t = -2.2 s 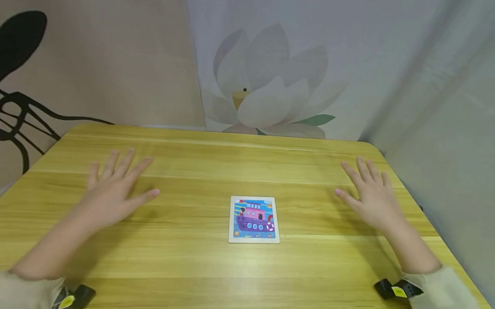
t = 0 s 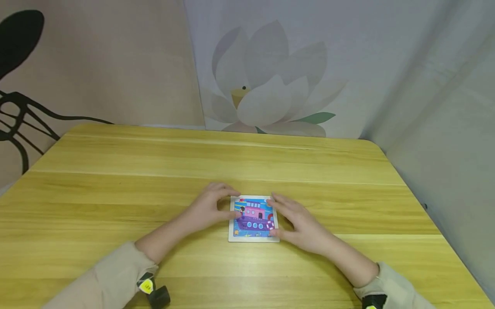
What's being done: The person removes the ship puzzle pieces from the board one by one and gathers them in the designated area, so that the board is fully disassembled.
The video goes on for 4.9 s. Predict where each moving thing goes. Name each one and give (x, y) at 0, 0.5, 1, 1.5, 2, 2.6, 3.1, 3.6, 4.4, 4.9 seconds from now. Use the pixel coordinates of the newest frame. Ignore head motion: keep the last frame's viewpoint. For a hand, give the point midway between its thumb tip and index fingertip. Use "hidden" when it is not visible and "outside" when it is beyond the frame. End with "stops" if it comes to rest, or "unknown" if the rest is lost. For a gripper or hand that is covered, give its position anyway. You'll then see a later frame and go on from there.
striped corner puzzle piece with red flag: (241, 205) (241, 205) (240, 205) (240, 205) (240, 205) (240, 205) (240, 203) (237, 205) (211, 200) (188, 200)
left hand: (237, 205) (237, 207) (238, 207) (238, 207) (238, 206) (238, 206) (238, 204) (233, 199) (207, 194) (186, 195)

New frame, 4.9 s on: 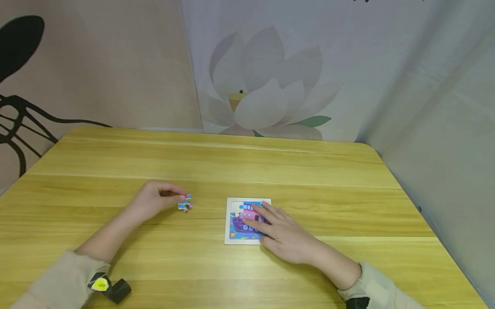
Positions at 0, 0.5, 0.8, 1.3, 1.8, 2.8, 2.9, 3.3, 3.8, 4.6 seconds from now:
striped corner puzzle piece with red flag: (185, 203) (171, 200) (167, 199) (166, 198) (167, 200) hidden hidden hidden (166, 200) (166, 200)
left hand: (182, 197) (168, 195) (166, 193) (166, 194) (166, 195) (183, 189) (187, 191) (203, 198) (223, 202) (237, 209)

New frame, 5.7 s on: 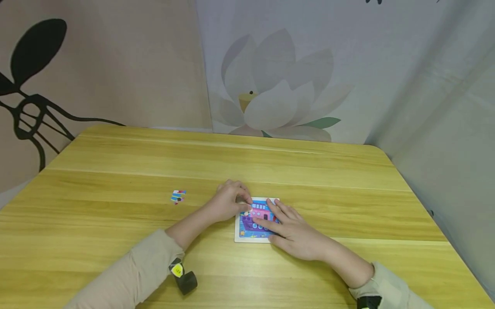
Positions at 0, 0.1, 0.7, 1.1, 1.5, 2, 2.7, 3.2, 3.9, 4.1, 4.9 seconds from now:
puzzle piece with ship cabin windows: (259, 207) (259, 207) (260, 207) (260, 206) (260, 205) (258, 200) (236, 199) (218, 199) (202, 195) stops
left hand: (247, 207) (248, 207) (251, 206) (252, 205) (251, 203) (248, 195) (229, 195) (210, 195) (194, 192) (192, 193) (191, 195)

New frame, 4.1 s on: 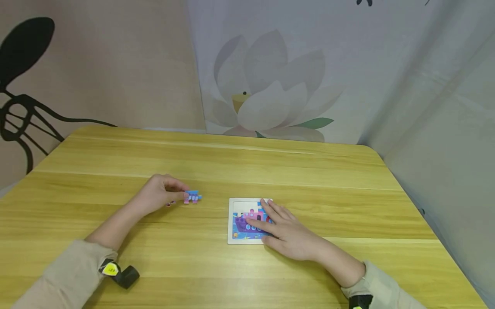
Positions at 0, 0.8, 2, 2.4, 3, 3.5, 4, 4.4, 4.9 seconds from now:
left hand: (185, 194) (184, 197) (186, 191) (194, 193) (219, 200) (240, 205) (250, 210) (254, 211) (256, 212)
right hand: (250, 228) (250, 228) (254, 239) (255, 244) unknown

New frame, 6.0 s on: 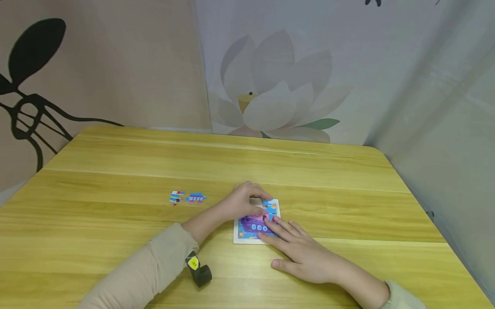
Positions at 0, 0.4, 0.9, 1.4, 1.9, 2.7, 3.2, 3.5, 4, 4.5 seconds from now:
blue sky corner puzzle piece: (271, 207) (271, 207) (260, 200) (248, 196) (228, 197) (218, 198) stops
left hand: (265, 206) (264, 203) (256, 195) (244, 190) (224, 191) (214, 193) (215, 195) (215, 196) (215, 195) (226, 198)

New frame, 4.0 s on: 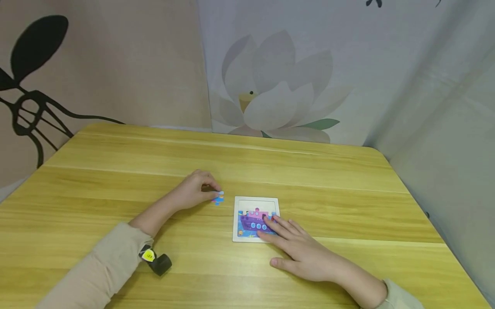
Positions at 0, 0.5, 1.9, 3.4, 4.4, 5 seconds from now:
puzzle piece with purple ship bow: (244, 218) (244, 218) (244, 218) (245, 217) (222, 218) (196, 218)
left hand: (215, 193) (226, 196) (242, 219) (242, 216) (218, 215) (192, 214)

